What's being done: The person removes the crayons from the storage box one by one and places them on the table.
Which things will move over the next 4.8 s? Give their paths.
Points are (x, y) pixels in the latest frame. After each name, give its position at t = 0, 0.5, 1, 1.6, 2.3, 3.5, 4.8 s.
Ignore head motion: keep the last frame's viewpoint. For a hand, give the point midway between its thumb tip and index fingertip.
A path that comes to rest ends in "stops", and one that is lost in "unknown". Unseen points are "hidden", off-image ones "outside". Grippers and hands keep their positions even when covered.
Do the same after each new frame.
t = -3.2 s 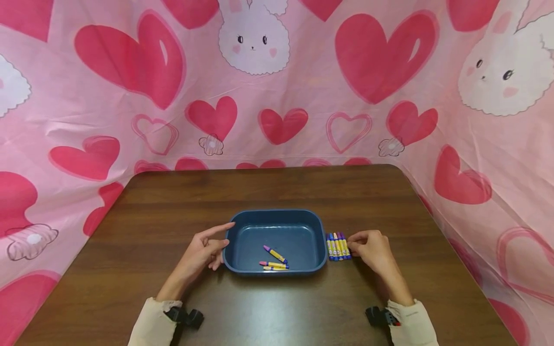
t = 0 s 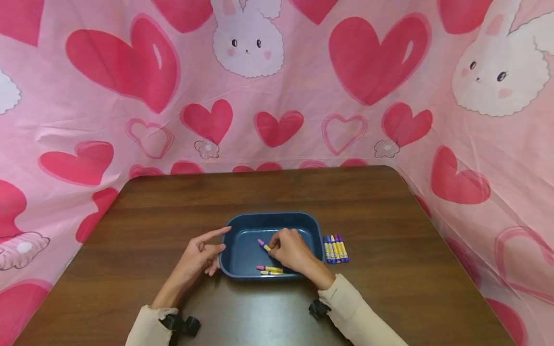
purple crayon with yellow wrapper: (268, 249) (272, 238) (303, 229) (347, 232) (346, 247) (345, 246) hidden
right hand: (267, 252) (272, 242) (304, 236) (349, 236) (349, 249) (348, 250) (311, 231)

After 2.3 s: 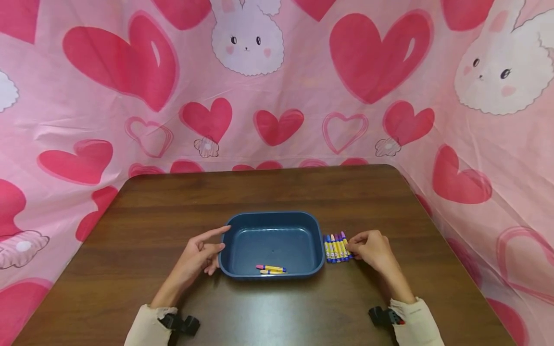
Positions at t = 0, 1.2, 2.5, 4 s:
right hand: (349, 249) (349, 249) (311, 231) (275, 259)

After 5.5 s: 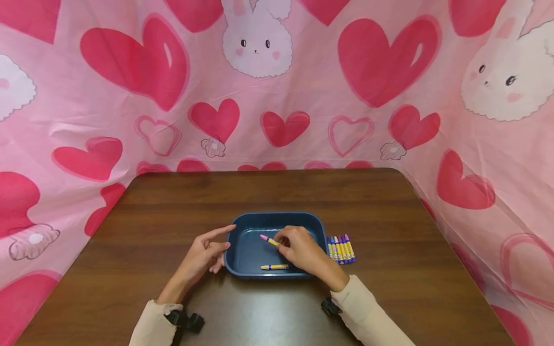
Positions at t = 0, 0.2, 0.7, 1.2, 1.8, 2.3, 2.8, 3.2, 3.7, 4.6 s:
pink crayon with yellow wrapper: (274, 242) (279, 241) (307, 232) (354, 230) (354, 247) stops
right hand: (274, 247) (279, 245) (310, 238) (356, 236) (357, 251) (357, 253) (358, 252) (357, 244) (317, 238) (275, 274)

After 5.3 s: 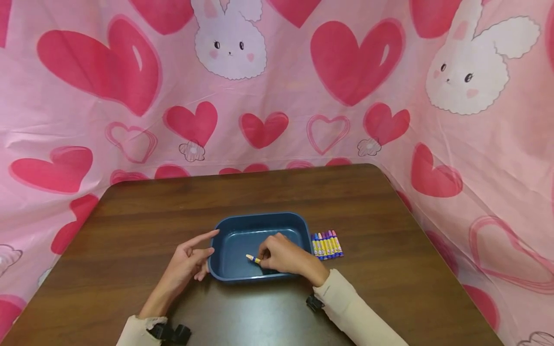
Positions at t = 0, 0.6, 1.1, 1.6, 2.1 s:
peach crayon with yellow wrapper: (259, 261) (260, 236) (301, 227) (339, 228) (346, 238)
right hand: (258, 265) (259, 242) (301, 229) (340, 228) (347, 240)

